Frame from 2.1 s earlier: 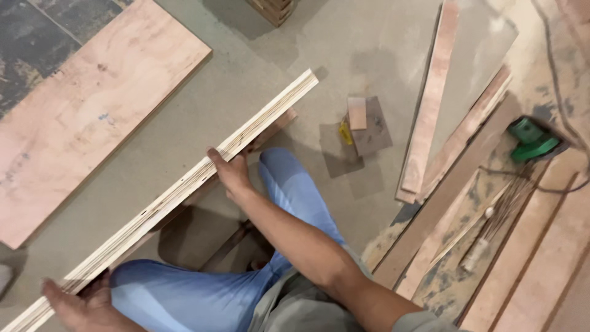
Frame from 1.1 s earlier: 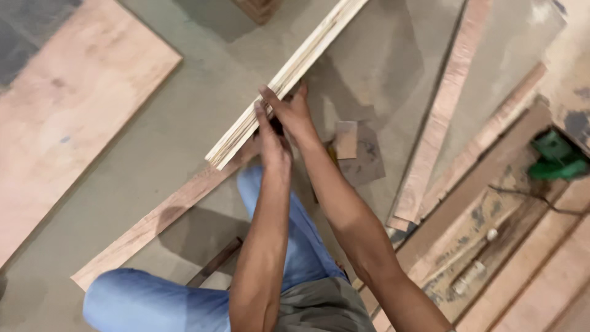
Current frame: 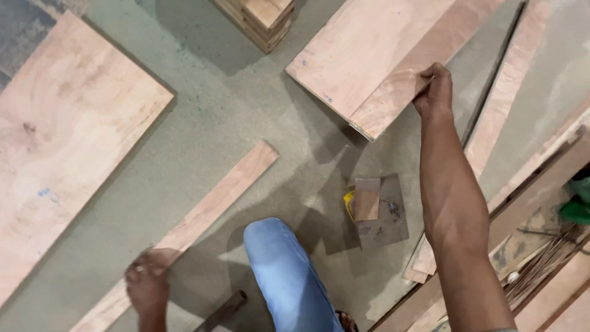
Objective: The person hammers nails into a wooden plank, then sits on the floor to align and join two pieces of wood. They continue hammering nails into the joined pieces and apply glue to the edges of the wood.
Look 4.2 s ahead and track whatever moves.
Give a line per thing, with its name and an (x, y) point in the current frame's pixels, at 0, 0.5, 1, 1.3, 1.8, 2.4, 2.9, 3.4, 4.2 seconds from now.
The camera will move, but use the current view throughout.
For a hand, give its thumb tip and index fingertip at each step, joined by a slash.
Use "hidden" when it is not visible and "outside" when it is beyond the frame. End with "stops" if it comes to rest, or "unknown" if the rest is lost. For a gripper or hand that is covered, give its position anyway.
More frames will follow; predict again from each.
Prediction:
narrow plywood strip: (180, 238) (140, 273) (61, 232) (201, 92) (248, 94) stops
wide plywood board with printed stamp: (65, 148) (65, 148) (65, 148) (65, 148) (65, 148) (65, 148) (56, 179) (34, 251) (79, 296)
left hand: (164, 265)/(143, 250) (198, 266)/(175, 258) (206, 270)/(201, 261) (206, 267)/(201, 258) (163, 264)/(171, 270) (90, 243)/(62, 245) (102, 243)/(78, 243) (91, 295)/(84, 281) outside
right hand: (427, 70)/(426, 67) (238, 190)/(219, 166) (260, 197)/(260, 158) (252, 132)/(277, 110) (226, 144)/(226, 118) (25, 169)/outside outside (33, 251)/(23, 246) (100, 285)/(96, 278)

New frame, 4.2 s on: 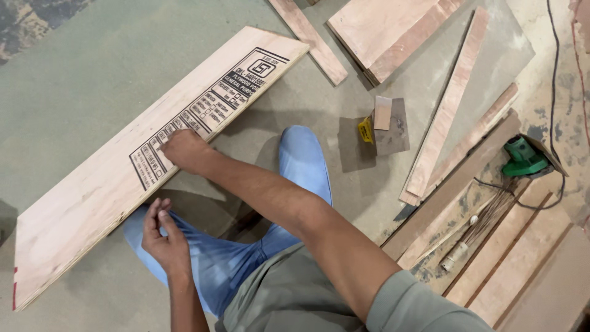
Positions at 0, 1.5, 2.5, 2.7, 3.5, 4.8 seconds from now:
wide plywood board with printed stamp: (152, 157) (180, 146) (179, 140) stops
narrow plywood strip: (447, 103) (447, 103) (447, 103) (447, 103) (451, 118) (191, 176)
left hand: (163, 212)/(159, 201) (155, 217)/(141, 200) (226, 238)/(216, 220) (222, 245)/(210, 234) (246, 205)/(241, 197) (116, 256)/(84, 273)
right hand: (170, 152)/(166, 148) (240, 136)/(211, 137) (359, 131)/(375, 117) (428, 128)/(443, 122) (438, 146)/(442, 138) (290, 97)/(283, 85)

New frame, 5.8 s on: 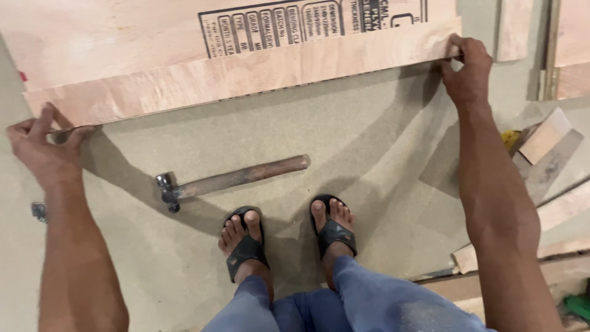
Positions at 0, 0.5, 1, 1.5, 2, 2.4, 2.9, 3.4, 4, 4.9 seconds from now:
narrow plywood strip: (244, 74) (249, 74) (249, 74) (247, 74) (245, 76) (243, 76) (245, 76) (242, 74) (254, 69) outside
left hand: (47, 114)/(35, 125) (60, 118)/(41, 118) (47, 111)/(36, 117) (48, 113)/(36, 118) (48, 115)/(36, 120) (49, 115)/(36, 122) (63, 123)/(42, 117) (51, 115)/(41, 119) (76, 121)/(53, 105) (68, 55)/(44, 34)
right hand: (442, 61)/(452, 40) (442, 58)/(453, 43) (444, 61)/(456, 47) (398, 59)/(399, 35) (277, 99)/(278, 76) (279, 92)/(281, 80) (275, 92)/(277, 76) (275, 92)/(276, 76) (278, 90)/(277, 72) (276, 23)/outside

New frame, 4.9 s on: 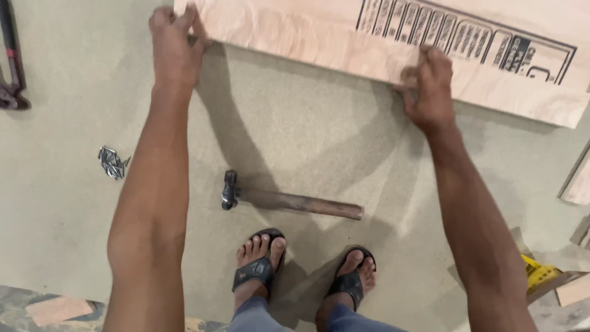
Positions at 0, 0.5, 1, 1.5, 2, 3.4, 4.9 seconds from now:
narrow plywood strip: (373, 57) (295, 105) (252, 106) (259, 110) (270, 112) (257, 122) (271, 127)
ball-peen hammer with wooden handle: (289, 202) (289, 202) (289, 202) (333, 173) (425, 185) (414, 207) (481, 299)
left hand: (204, 38)/(197, 14) (210, 149)/(201, 135) (141, 148)/(139, 144) (287, 118)/(291, 108) (270, 96)/(272, 86) (407, 139)/(410, 134) (399, 132)/(406, 125)
right hand: (391, 88)/(408, 70) (312, 131)/(318, 96) (292, 178)/(293, 142) (335, 182)/(337, 181) (420, 187)/(437, 169) (405, 212)/(402, 212) (423, 244)/(434, 240)

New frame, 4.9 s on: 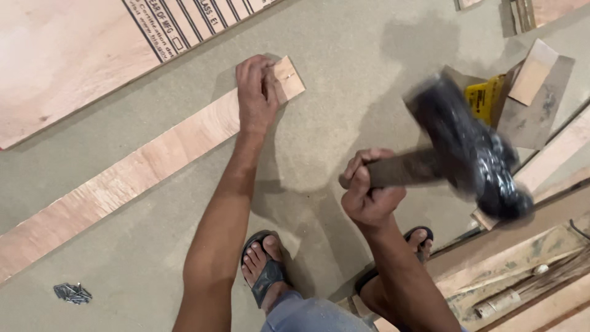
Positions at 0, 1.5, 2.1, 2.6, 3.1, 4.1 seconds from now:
narrow plywood strip: (147, 168) (98, 198) stops
ball-peen hammer with wooden handle: (429, 164) (173, 175) (191, 165) (202, 162) (174, 187) (167, 195)
left hand: (271, 74)/(271, 63) (95, 269)/(89, 264) (99, 251)/(92, 248) (133, 227)/(134, 225) (85, 266)/(64, 272) (94, 248)/(91, 249)
right hand: (351, 157)/(357, 144) (194, 185)/(196, 179) (205, 176)/(209, 172) (215, 173)/(220, 169) (193, 194)/(195, 189) (187, 202)/(192, 197)

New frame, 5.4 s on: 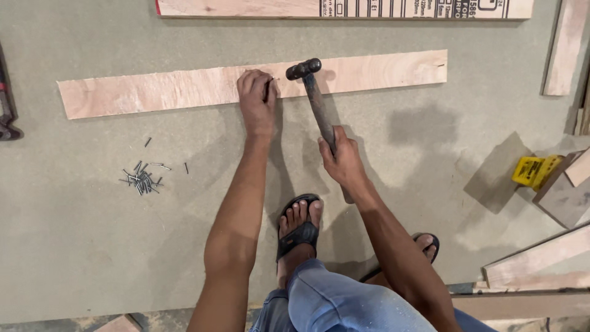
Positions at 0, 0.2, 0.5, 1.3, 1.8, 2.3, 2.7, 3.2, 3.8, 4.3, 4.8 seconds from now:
ball-peen hammer with wooden handle: (324, 123) (321, 117) (308, 116) (329, 118) (333, 93) (260, 105) (253, 109) (244, 108) (219, 105) (191, 97) (215, 82)
small steel nail: (273, 79) (274, 80) (270, 80) (272, 80) (304, 75) (335, 70) stops
small steel nail: hidden hidden hidden hidden hidden (151, 137) (157, 116) (144, 86) (153, 86) (151, 87) (149, 84)
left hand: (274, 83)/(269, 78) (273, 83)/(269, 80) (272, 84)/(268, 78) (273, 84)/(269, 80) (295, 78)/(290, 66) (161, 138)/(152, 132) (157, 120)/(155, 114) (146, 87)/(144, 87) (155, 89)/(148, 88) stops
right hand: (322, 140)/(327, 134) (320, 136)/(328, 128) (313, 135)/(322, 127) (318, 139)/(330, 127) (329, 122)/(334, 119) (259, 128)/(264, 127) (253, 128)/(258, 128) (243, 128)/(250, 128) (226, 123)/(232, 115) (205, 121)/(208, 101) (226, 108)/(233, 101)

